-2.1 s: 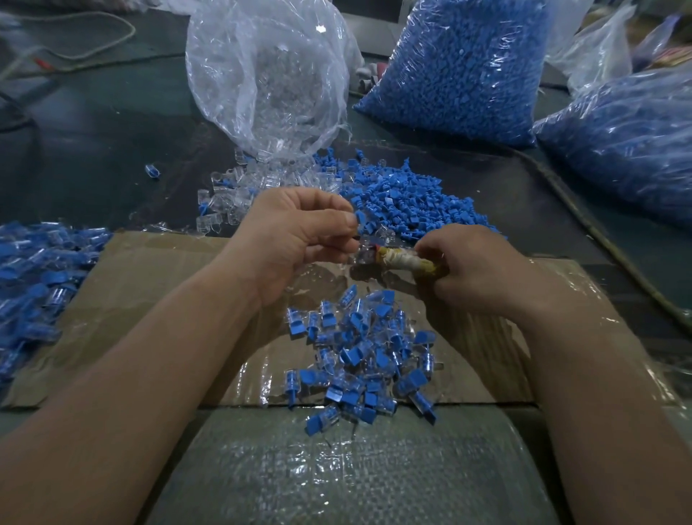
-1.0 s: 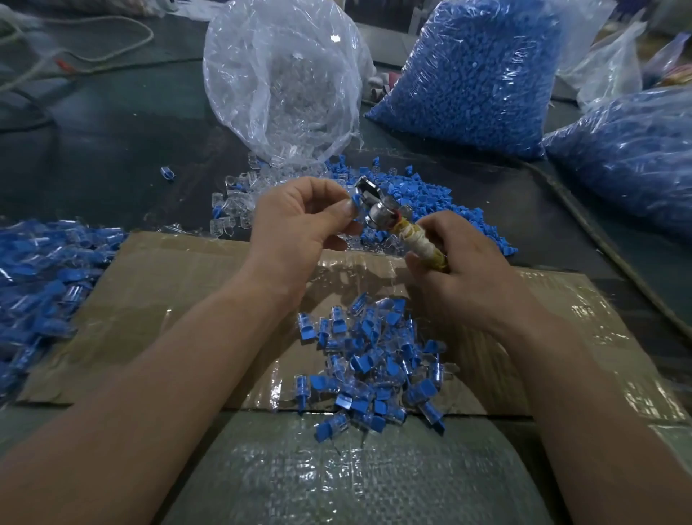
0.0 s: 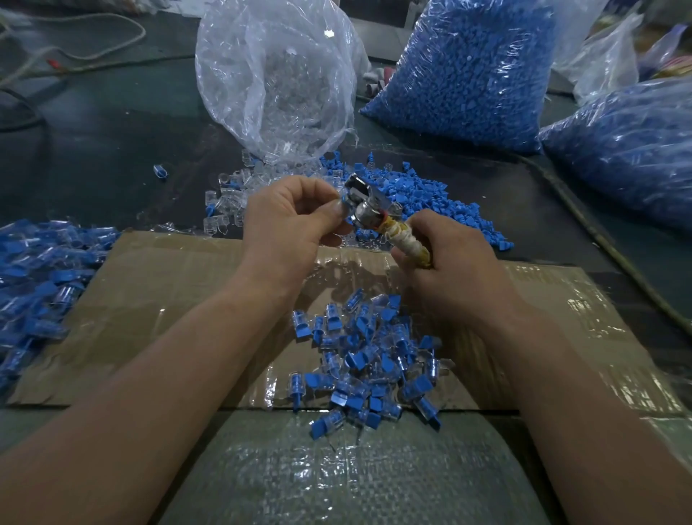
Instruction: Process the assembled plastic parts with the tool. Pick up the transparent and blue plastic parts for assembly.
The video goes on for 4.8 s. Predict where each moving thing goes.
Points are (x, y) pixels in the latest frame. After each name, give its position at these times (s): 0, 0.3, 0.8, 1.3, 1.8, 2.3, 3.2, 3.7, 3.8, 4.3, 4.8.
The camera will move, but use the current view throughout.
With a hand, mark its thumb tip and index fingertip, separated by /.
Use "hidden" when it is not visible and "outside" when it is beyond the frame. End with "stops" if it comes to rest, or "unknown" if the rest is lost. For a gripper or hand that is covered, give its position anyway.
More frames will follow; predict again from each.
metal pliers with yellow-wrapped handle: (408, 240) (433, 226) (419, 266) (415, 269) (419, 281) (424, 295) (429, 289) stops
assembled blue and clear plastic part: (345, 199) (349, 204) (389, 304) hidden hidden hidden hidden hidden hidden hidden hidden
small clear plastic housing: hidden hidden hidden hidden hidden hidden (364, 228) (366, 231) (366, 231) (364, 234) (373, 240)
left hand: (342, 207)/(344, 201) (339, 207)/(342, 202) (384, 302)/(388, 293) (359, 236)/(352, 237) (268, 222)/(275, 185) (293, 223)/(296, 212) (352, 238)/(357, 228) (358, 240)/(358, 225) (361, 239)/(359, 226) (359, 241)/(363, 226) (363, 247)/(369, 232)
right hand: (388, 248)/(399, 243) (413, 238)/(424, 228) (386, 288)/(402, 245) (387, 296)/(403, 257) (412, 299)/(409, 260) (409, 277)/(432, 278) (422, 240)/(420, 224) (429, 235)/(425, 238) (431, 232)/(427, 232) (441, 214)/(434, 206) (397, 222)/(394, 212)

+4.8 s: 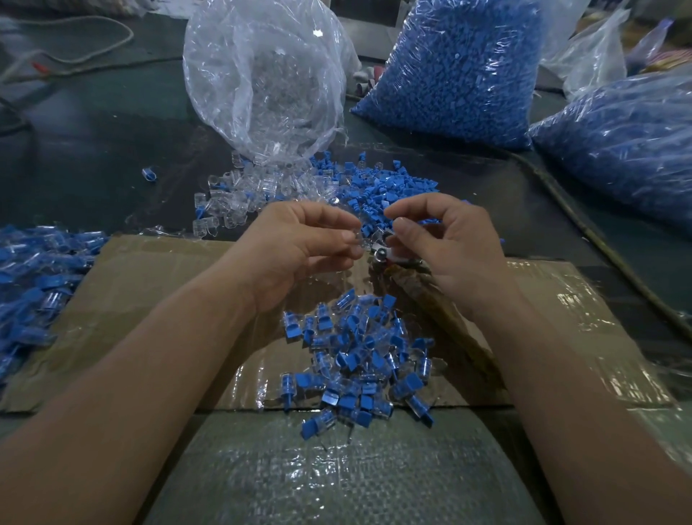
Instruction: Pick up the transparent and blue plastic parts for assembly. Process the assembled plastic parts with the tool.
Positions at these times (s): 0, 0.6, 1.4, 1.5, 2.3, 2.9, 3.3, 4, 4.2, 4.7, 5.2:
small blue plastic insert: (388, 220) (367, 233) (375, 234) (374, 232) (368, 232) (366, 235) (373, 235) (369, 241) (365, 234) stops
left hand: (352, 247)/(358, 232) (358, 256)/(362, 238) (365, 251)/(375, 235) (364, 246)/(373, 230) (364, 247)/(363, 233) (361, 249)/(359, 240) (367, 250)/(366, 239) (365, 255)/(369, 251) (362, 248)/(360, 242) (355, 243)/(351, 235) (356, 241)/(352, 232)
right hand: (386, 221)/(382, 211) (363, 241)/(368, 230) (365, 246)/(370, 224) (364, 244)/(373, 220) (365, 240)/(360, 214) (355, 251)/(354, 211) (365, 241)/(369, 196) (359, 247)/(361, 205) (361, 244)/(361, 210) (431, 223)/(421, 212) (404, 273)/(418, 235)

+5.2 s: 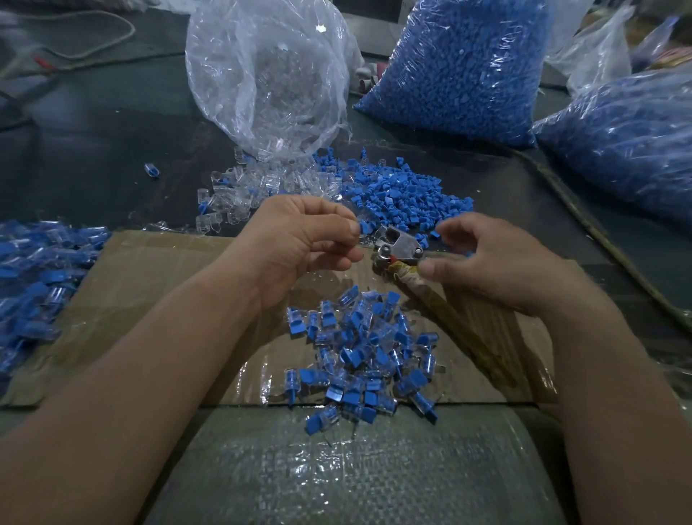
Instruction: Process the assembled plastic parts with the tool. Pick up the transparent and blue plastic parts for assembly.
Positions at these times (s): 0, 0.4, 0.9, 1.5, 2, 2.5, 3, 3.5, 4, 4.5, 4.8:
metal pliers with yellow-wrapped handle: (424, 285) (427, 284) (439, 253) (418, 237) (413, 240) (414, 239) (408, 242) (405, 242) (418, 253) (409, 270) (408, 276)
small clear plastic housing: (362, 225) (363, 226) (358, 224) (352, 209) (351, 208) (350, 203) (345, 203) (345, 202) (356, 282) hidden hidden
small blue plastic insert: (365, 228) (366, 229) (361, 225) (353, 204) (352, 204) (348, 197) (344, 198) (344, 197) (358, 288) hidden hidden
left hand: (361, 237)/(356, 228) (361, 239)/(357, 231) (356, 237)/(353, 228) (347, 213)/(347, 208) (349, 210)/(348, 204) (352, 201)/(347, 198) (347, 205)/(345, 203) (344, 207)/(342, 203) (345, 296)/(352, 274) (278, 202)/(284, 192) (296, 223)/(294, 199)
right hand: (409, 269)/(422, 232) (409, 323)/(430, 274) (447, 273)/(445, 270) (386, 249)/(406, 232) (382, 254)/(400, 235) (381, 255)/(400, 238) (378, 253)/(392, 240) (376, 250)/(391, 238) (381, 272)/(406, 242) (380, 295)/(394, 247) (379, 302)/(394, 248)

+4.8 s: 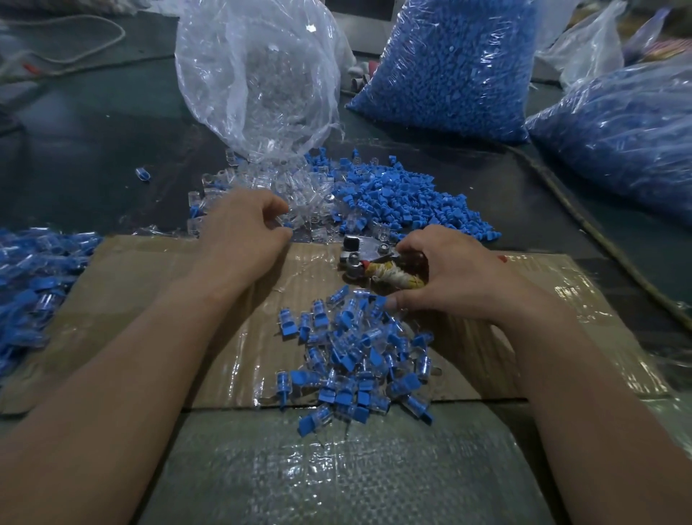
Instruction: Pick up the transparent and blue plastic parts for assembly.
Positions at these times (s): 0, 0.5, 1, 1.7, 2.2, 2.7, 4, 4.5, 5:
small blue plastic insert: hidden hidden hidden (309, 229) (371, 225) (374, 228) (384, 212) (389, 216) (395, 203)
left hand: (288, 224)/(285, 199) (282, 217)/(287, 207) (327, 231)/(338, 224) (316, 227)/(323, 217) (370, 247)/(373, 223) (370, 249)/(375, 227) (368, 250)/(374, 229) (364, 237)/(365, 221) (363, 239)/(364, 221)
right hand: (372, 301)/(387, 246) (377, 260)/(388, 256) (374, 258)/(388, 254) (373, 260)/(385, 253) (364, 234)/(360, 189) (369, 225)/(374, 219) (380, 210)/(373, 200) (390, 205)/(383, 196) (382, 211)/(389, 190)

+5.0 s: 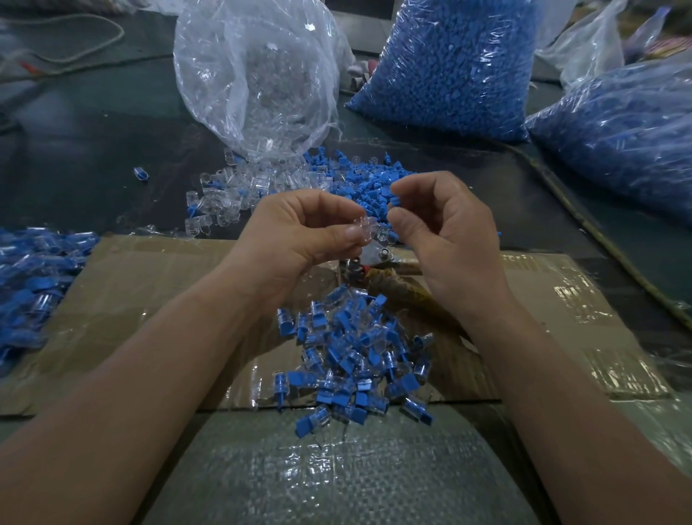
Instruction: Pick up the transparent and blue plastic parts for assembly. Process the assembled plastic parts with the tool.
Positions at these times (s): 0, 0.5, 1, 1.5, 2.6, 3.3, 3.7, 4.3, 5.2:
small clear plastic housing: (368, 228) (363, 224) (362, 227) (364, 227) (365, 228) (364, 230) (366, 230) (362, 240) (345, 222)
small blue plastic insert: (394, 202) (375, 217) (371, 219) (368, 224) (372, 227) (371, 229) (371, 229) (366, 241) hidden
left hand: (362, 239)/(363, 220) (359, 234)/(359, 216) (354, 236)/(355, 217) (356, 237)/(360, 217) (358, 232)/(371, 226) (357, 225)/(363, 224) (357, 229)/(364, 228) (363, 251)/(359, 241) (344, 225)/(339, 218)
right hand: (381, 211)/(388, 189) (369, 228)/(370, 202) (372, 223)/(365, 197) (365, 228)/(364, 209) (359, 233)/(367, 190) (365, 237)/(366, 199) (364, 233)/(367, 197) (357, 246)/(355, 215) (405, 322)/(398, 254)

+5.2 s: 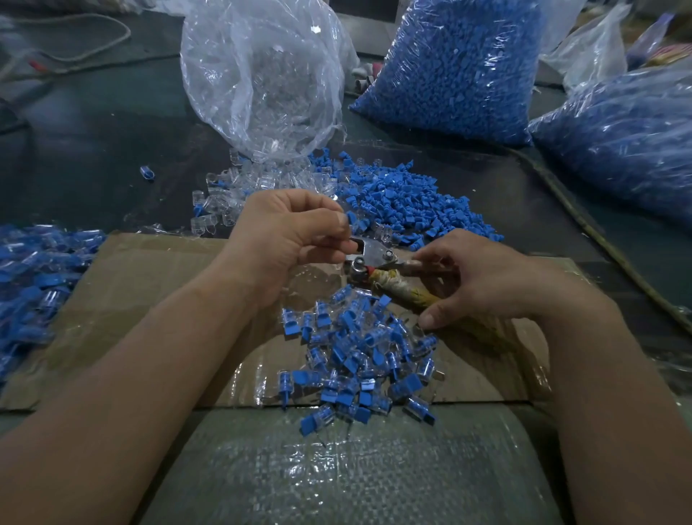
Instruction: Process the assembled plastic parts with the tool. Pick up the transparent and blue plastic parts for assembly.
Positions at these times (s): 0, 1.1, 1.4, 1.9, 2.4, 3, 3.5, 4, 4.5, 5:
metal pliers with yellow-wrapped handle: (410, 285) (415, 232) (409, 240) (404, 242) (399, 242) (396, 241) (407, 254) (398, 271) (405, 277) (406, 278)
small clear plastic housing: (349, 224) (344, 207) (342, 205) (339, 207) (335, 207) (334, 206) (367, 264) hidden hidden hidden
small blue plastic insert: hidden (340, 203) (339, 201) (336, 202) (333, 202) (332, 201) (365, 260) hidden hidden hidden
left hand: (348, 227)/(343, 219) (335, 214)/(335, 208) (336, 213)/(336, 206) (343, 212)/(339, 208) (338, 214)/(336, 208) (336, 213)/(333, 206) (352, 266)/(356, 258) (301, 205)/(302, 203) (308, 226)/(299, 193) (306, 209)/(309, 193)
right hand: (407, 324)/(400, 256) (396, 243)/(411, 229) (384, 249)/(400, 235) (384, 251)/(394, 241) (383, 254)/(391, 241) (380, 249)/(391, 237) (376, 274)/(402, 245) (379, 297)/(387, 245) (381, 275)/(389, 244) (422, 219)/(418, 225)

